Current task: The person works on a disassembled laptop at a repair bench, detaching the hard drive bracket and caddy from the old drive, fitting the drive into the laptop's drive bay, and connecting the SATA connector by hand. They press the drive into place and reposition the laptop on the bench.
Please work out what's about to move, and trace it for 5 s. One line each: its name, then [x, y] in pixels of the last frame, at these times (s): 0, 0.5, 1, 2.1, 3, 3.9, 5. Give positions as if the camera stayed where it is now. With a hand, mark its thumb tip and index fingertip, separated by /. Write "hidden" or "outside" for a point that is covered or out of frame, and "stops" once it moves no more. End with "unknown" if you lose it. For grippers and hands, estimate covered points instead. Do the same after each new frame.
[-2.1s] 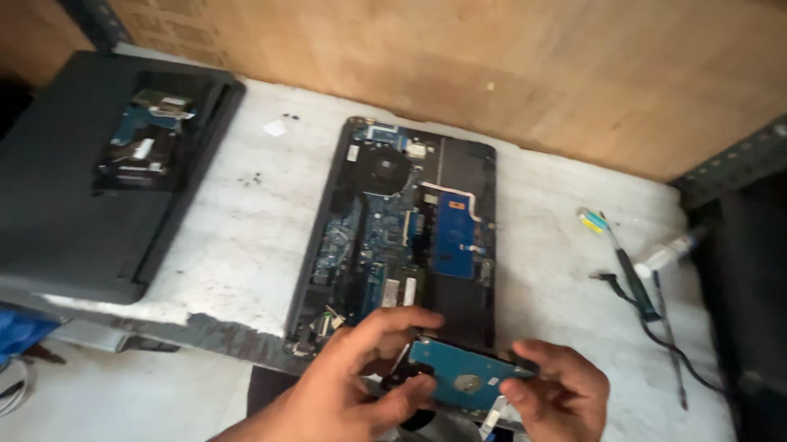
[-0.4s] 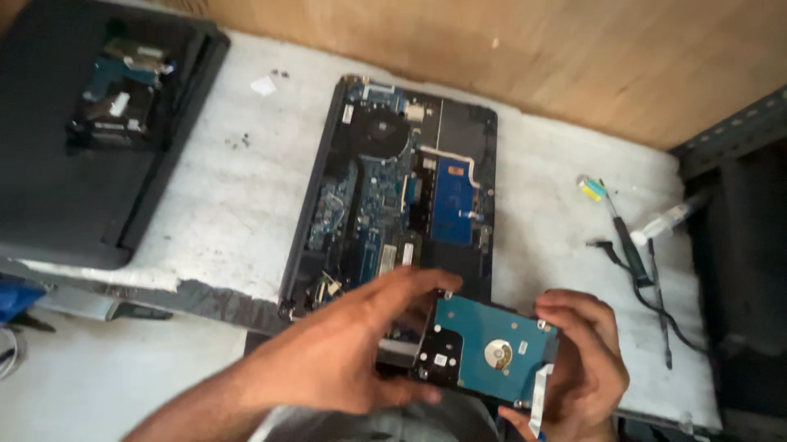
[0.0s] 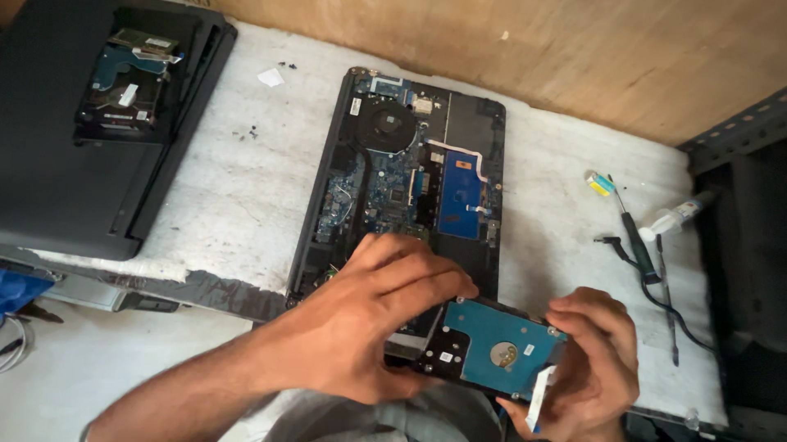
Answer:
teal and black hard drive: [492, 351] [492, 350] [472, 298] [452, 267] [447, 278] [446, 277] [452, 280]
left hand: [414, 381]/[468, 290] [444, 382]/[488, 288] [406, 306]/[493, 263] [420, 235]/[484, 249] [422, 246]/[483, 257] [411, 243]/[482, 253] [444, 282]/[483, 254]
right hand: [499, 375]/[555, 308] [496, 368]/[563, 310] [464, 347]/[536, 316] [448, 322]/[488, 306] [444, 332]/[480, 316] [445, 331]/[483, 317] [461, 337]/[483, 319]

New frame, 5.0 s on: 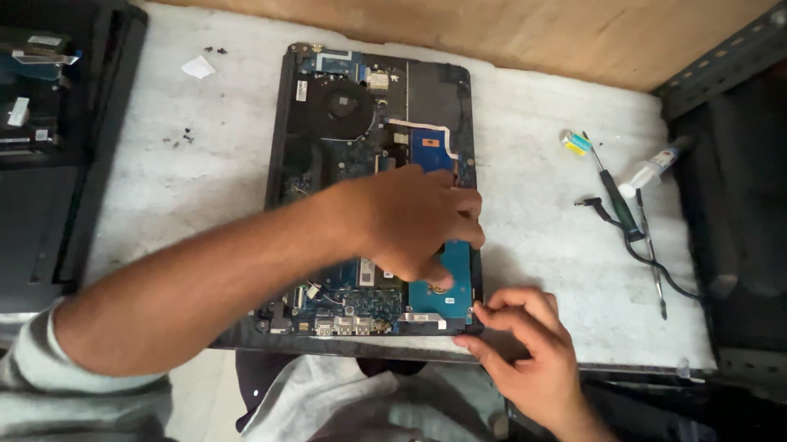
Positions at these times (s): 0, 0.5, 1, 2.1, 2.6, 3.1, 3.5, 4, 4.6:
teal and black hard drive: [443, 280] [453, 297] [442, 290] [436, 287] [431, 286] [433, 284] [431, 287] [432, 290] [437, 297]
left hand: [435, 284]/[473, 246] [473, 292]/[466, 267] [456, 314]/[474, 264] [395, 311]/[471, 265] [389, 308]/[464, 265] [390, 309]/[471, 261] [386, 312]/[474, 261] [386, 314]/[464, 266] [404, 342]/[469, 264]
right hand: [461, 339]/[482, 318] [467, 337]/[480, 320] [469, 344]/[478, 322] [469, 333]/[482, 332] [452, 344]/[466, 334] [455, 342]/[469, 321] [457, 349]/[466, 324] [460, 352]/[464, 330] [462, 351]/[478, 331]

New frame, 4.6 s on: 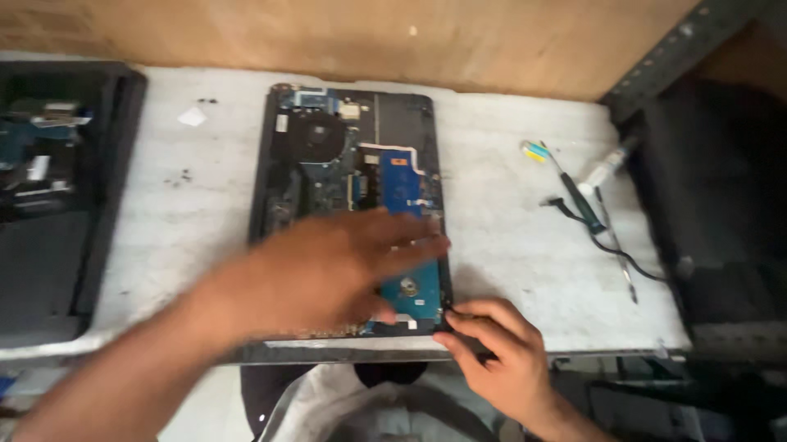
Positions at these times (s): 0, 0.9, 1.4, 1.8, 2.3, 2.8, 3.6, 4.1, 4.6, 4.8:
teal and black hard drive: [409, 285] [396, 306] [397, 295] [394, 294] [393, 295] [395, 294] [383, 297] stops
left hand: [379, 323]/[429, 248] [370, 364]/[346, 321] [415, 351]/[398, 326] [420, 352]/[396, 333] [414, 343]/[390, 330] [417, 339]/[389, 314] [413, 353]/[346, 297] stops
right hand: [440, 335]/[451, 315] [475, 281]/[459, 276] [445, 261]/[435, 259] [445, 261]/[435, 262] [438, 262]/[431, 264] [437, 272]/[432, 263] [425, 280]/[410, 261] [423, 272]/[414, 258] [425, 275]/[416, 262] [427, 277]/[418, 267]

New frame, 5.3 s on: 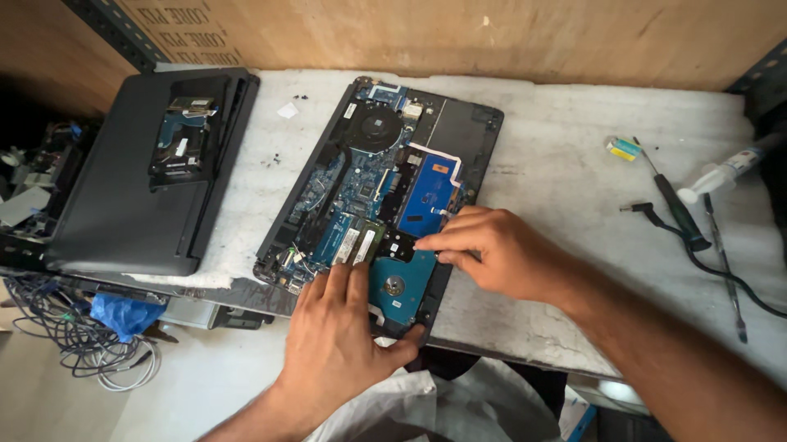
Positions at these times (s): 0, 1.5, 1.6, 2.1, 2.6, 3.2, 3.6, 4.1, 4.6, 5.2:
teal and black hard drive: [398, 280] [370, 298] [376, 305] [550, 304] [642, 346] [523, 389] [503, 330] [572, 349] [584, 263] [579, 238]
open laptop with exposed motherboard: [381, 205] [381, 205] [381, 205] [371, 210] [442, 209] [449, 210] [449, 210] [449, 210] [477, 213] [472, 227]
left hand: [415, 330]/[360, 266] [381, 351]/[346, 257] [377, 357]/[349, 269] [295, 323]/[249, 203] [404, 350]/[356, 257] [486, 381]/[537, 352] [475, 375]/[483, 258] [477, 389]/[493, 228] [430, 108]/[400, 95] [423, 93]/[388, 109]
right hand: [444, 262]/[420, 248] [400, 327]/[350, 241] [408, 332]/[357, 255] [535, 311]/[528, 241] [583, 371]/[631, 269] outside/[524, 441] [531, 422]/[538, 281] [568, 405]/[585, 300] [561, 294]/[608, 244] [557, 264]/[603, 218]

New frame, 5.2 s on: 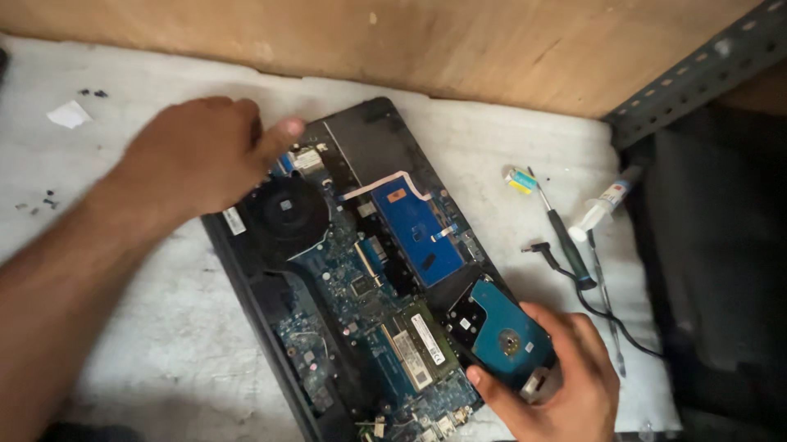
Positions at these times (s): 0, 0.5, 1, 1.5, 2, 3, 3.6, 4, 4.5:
teal and black hard drive: [500, 335] [497, 328] [486, 325] [481, 309] [488, 310] [479, 291] stops
open laptop with exposed motherboard: [369, 280] [351, 262] stops
left hand: [293, 133]/[243, 147] [427, 259]/[423, 220] [426, 250]/[429, 219] [425, 267]/[479, 187] [421, 263]/[475, 186] [416, 265]/[472, 230] [418, 263]/[471, 230] [420, 251]/[470, 229] [434, 272]/[472, 233]
right hand: [477, 370]/[524, 310] [475, 365]/[529, 305] [462, 360]/[525, 305] [457, 340]/[516, 286] [465, 340]/[518, 281] [464, 338]/[520, 286] [455, 343]/[512, 287] [448, 332]/[510, 281] [449, 330]/[509, 275]

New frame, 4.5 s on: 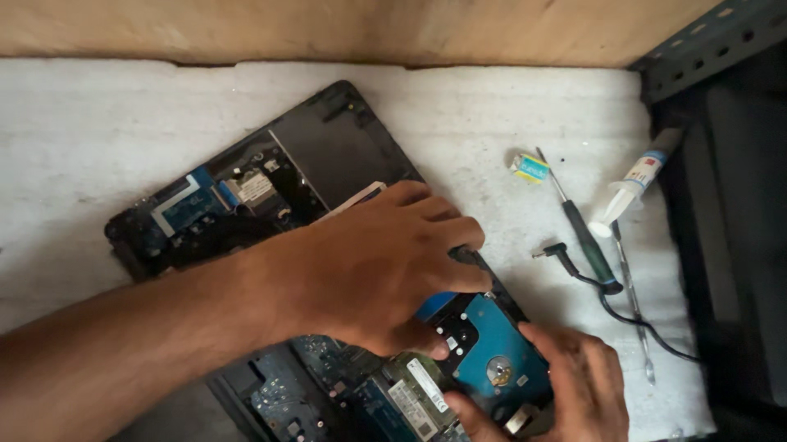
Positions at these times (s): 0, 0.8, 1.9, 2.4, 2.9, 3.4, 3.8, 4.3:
teal and black hard drive: [489, 359] [483, 372] [481, 382] [482, 391] [483, 388] [480, 404] [475, 409] [477, 399]
left hand: [435, 357]/[479, 296] [425, 382]/[491, 315] [414, 394]/[486, 326] [419, 393]/[484, 324] [415, 394]/[483, 329] [412, 407]/[481, 342] [417, 435]/[479, 346] [423, 428]/[492, 330]
right hand: [458, 393]/[528, 325] outside/[535, 348] outside/[526, 373] outside/[558, 389] [522, 441]/[542, 390] outside/[534, 395] outside/[522, 379] [544, 429]/[534, 389]

